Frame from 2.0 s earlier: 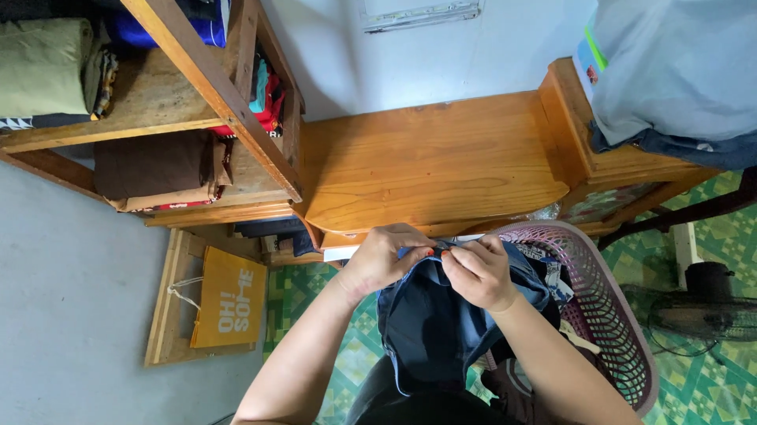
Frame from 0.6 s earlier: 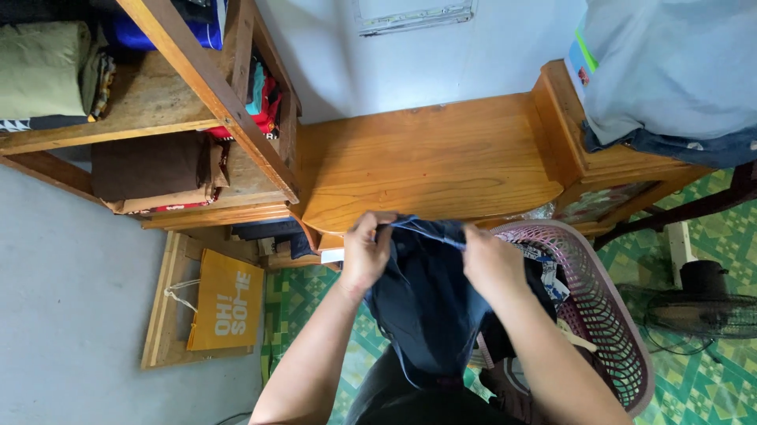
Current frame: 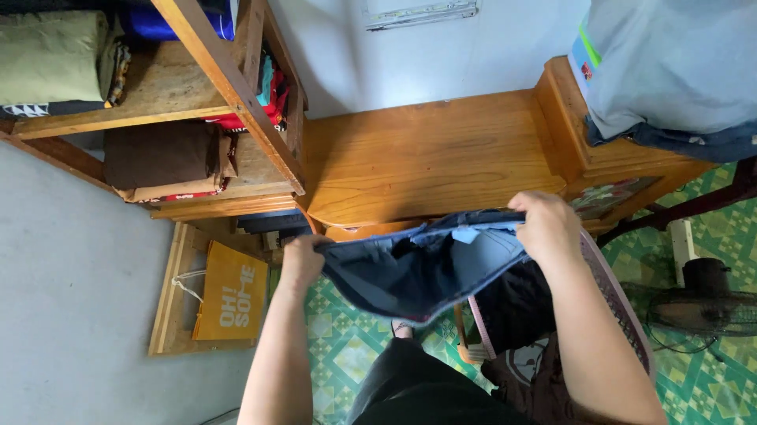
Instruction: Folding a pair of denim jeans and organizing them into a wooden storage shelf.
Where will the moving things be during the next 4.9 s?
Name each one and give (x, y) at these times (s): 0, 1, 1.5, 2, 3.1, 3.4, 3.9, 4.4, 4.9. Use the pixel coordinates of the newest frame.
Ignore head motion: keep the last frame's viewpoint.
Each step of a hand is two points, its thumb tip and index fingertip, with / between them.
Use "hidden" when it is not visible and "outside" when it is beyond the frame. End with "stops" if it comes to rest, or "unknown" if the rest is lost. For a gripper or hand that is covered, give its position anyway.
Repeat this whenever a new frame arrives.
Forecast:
blue denim jeans: (421, 266) (398, 257) (389, 263) (391, 268) (464, 297) (473, 284) (439, 263) (435, 276) (470, 249)
left hand: (313, 256)/(334, 242) (283, 243)/(301, 220) (270, 243)/(287, 225) (290, 262)/(280, 217) (437, 218)/(418, 165) (459, 215)/(443, 201) (434, 207)/(413, 203) (398, 263)/(397, 258) (370, 298)/(365, 297)
right hand: (520, 226)/(513, 210) (513, 223)/(508, 203) (514, 213)/(510, 202) (520, 234)/(510, 205) (451, 204)/(440, 183) (473, 221)/(443, 174) (427, 205)/(445, 178) (395, 208)/(415, 201) (532, 135)/(542, 138)

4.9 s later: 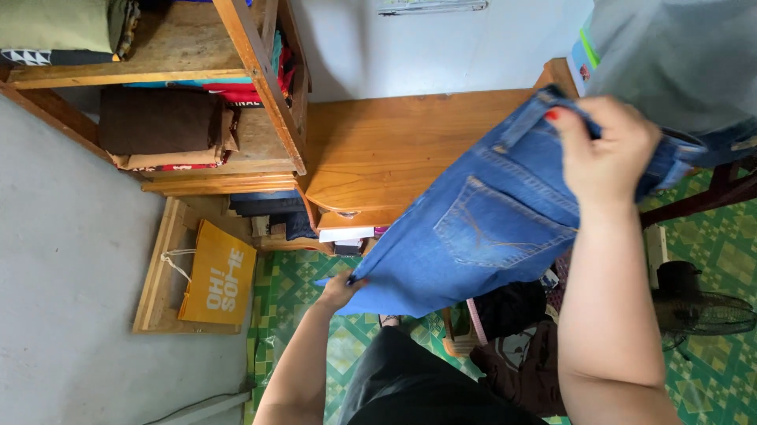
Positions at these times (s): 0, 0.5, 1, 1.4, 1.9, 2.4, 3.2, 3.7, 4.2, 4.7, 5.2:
blue denim jeans: (475, 227) (472, 220) (484, 171) (443, 174) (434, 180) (433, 178) (439, 189) (436, 184) (439, 174) (464, 163) (465, 172)
left hand: (368, 278)/(361, 278) (380, 225)/(375, 232) (445, 133)/(438, 135) (450, 134)/(447, 136) (386, 154)/(371, 170) (376, 153)/(375, 169) (381, 158)/(376, 165) (386, 149)/(378, 153) (404, 152)/(405, 149) (465, 134)/(454, 122) (454, 146)/(454, 138)
right hand: (554, 104)/(561, 110) (578, 115)/(592, 132) (584, 107)/(588, 123) (554, 195)/(560, 204) (560, 204)/(570, 217) (437, 228)/(442, 199) (476, 246)/(472, 251) (421, 221)/(427, 197) (451, 177)/(451, 172) (451, 165)/(455, 166) (470, 143)/(469, 133)

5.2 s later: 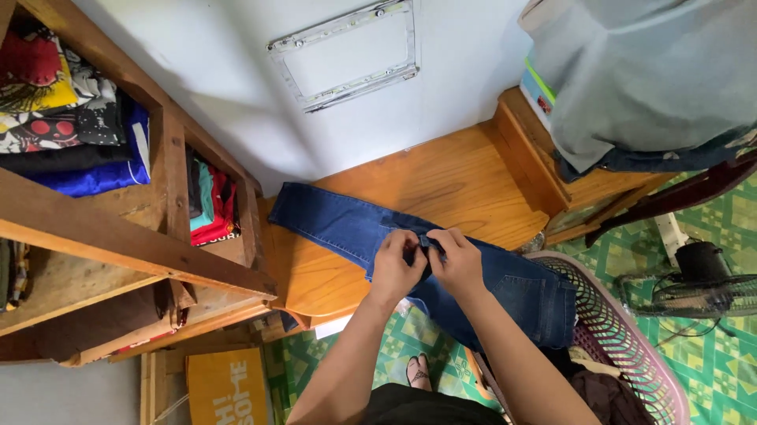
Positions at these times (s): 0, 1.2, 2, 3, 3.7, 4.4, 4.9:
blue denim jeans: (438, 277) (424, 275) (419, 269) (424, 265) (406, 248) (380, 237) (376, 234)
left hand: (418, 249)/(415, 242) (403, 262)/(411, 256) (417, 292)/(400, 285) (340, 242)/(328, 260) (288, 193)/(288, 189) (265, 145)/(236, 160) (278, 185)/(276, 199)
right hand: (434, 242)/(430, 233) (434, 239)/(424, 230) (443, 223)/(429, 216) (435, 311)/(431, 303) (419, 341)/(425, 294) (407, 313)/(403, 295) (400, 271)/(391, 258)

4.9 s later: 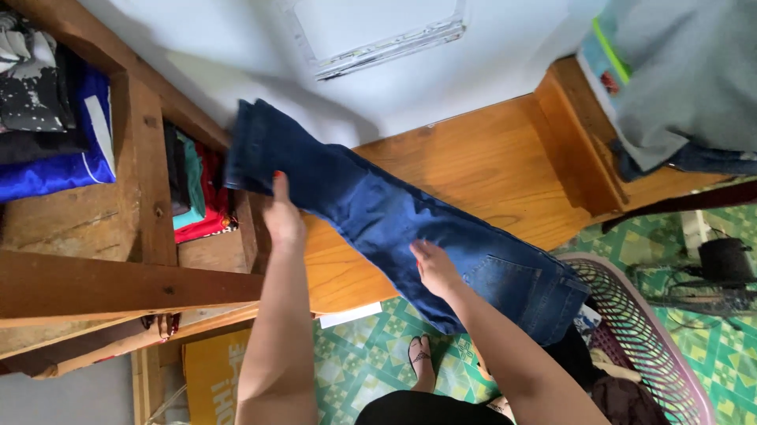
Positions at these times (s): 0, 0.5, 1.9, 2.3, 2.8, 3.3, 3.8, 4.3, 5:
blue denim jeans: (400, 224) (435, 242) (456, 234) (461, 248) (459, 253) (433, 256) (429, 233) (429, 221) (434, 222)
left hand: (285, 163)/(281, 178) (329, 225)/(333, 231) (428, 245)/(446, 224) (437, 281)/(454, 268) (369, 218)/(362, 219) (319, 262)/(306, 264) (357, 290)/(307, 276) (352, 272)/(308, 262) (351, 271)/(349, 238)
right hand: (418, 259)/(408, 245) (406, 228)/(409, 230) (476, 158)/(438, 158) (481, 256)/(494, 233) (477, 305)/(460, 327) (493, 278)/(493, 285) (464, 238)/(482, 228) (426, 220)/(439, 209) (519, 198)/(525, 193)

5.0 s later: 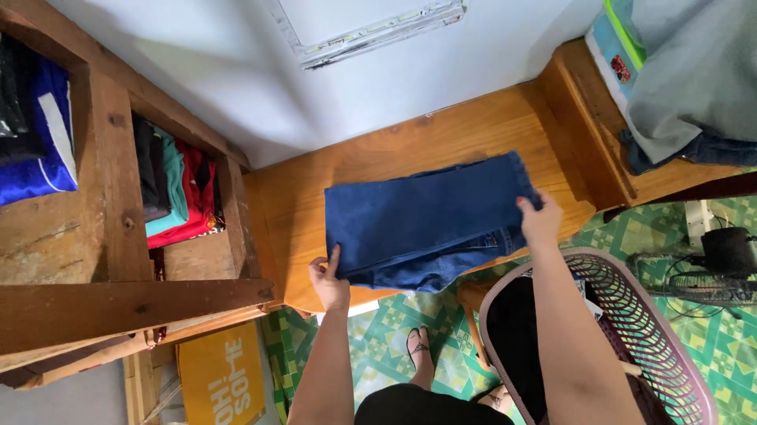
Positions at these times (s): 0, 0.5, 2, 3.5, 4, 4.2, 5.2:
blue denim jeans: (426, 224) (423, 231) (423, 242) (414, 232) (405, 230) (404, 224) (395, 231)
left hand: (338, 276)/(334, 242) (340, 289)/(353, 261) (361, 236)/(337, 223) (430, 259)/(415, 236) (474, 292)/(475, 244) (459, 293)/(468, 250) (397, 287)/(411, 276)
right hand: (517, 198)/(524, 192) (519, 205)/(526, 202) (490, 202)/(503, 182) (467, 213)/(487, 190) (474, 235)/(497, 212) (472, 248)/(505, 227) (457, 270)/(470, 243)

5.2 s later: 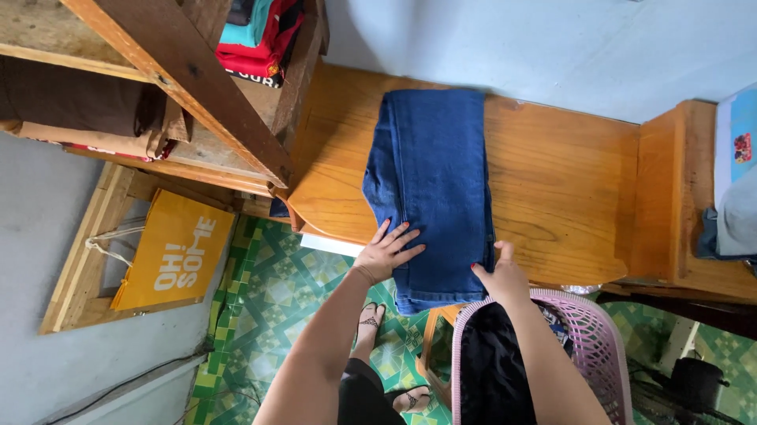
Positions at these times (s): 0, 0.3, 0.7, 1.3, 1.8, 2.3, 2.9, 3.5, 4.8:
blue denim jeans: (433, 198) (429, 199) (430, 198) (442, 172) (441, 172) (441, 170) (443, 174) (439, 186) (431, 221)
left hand: (409, 250)/(428, 246) (403, 261)/(420, 244) (396, 249)/(410, 235) (405, 193)/(388, 209) (391, 190)/(384, 205) (390, 189)/(383, 205) (398, 200)/(415, 177) (375, 200)/(402, 186) (379, 250)/(388, 221)
right hand: (470, 266)/(494, 248) (494, 279)/(482, 244) (482, 262)/(453, 248) (469, 205)/(473, 224) (472, 196)/(475, 218) (467, 196)/(474, 221) (472, 203)/(462, 186) (486, 213)/(467, 199) (479, 278)/(473, 234)

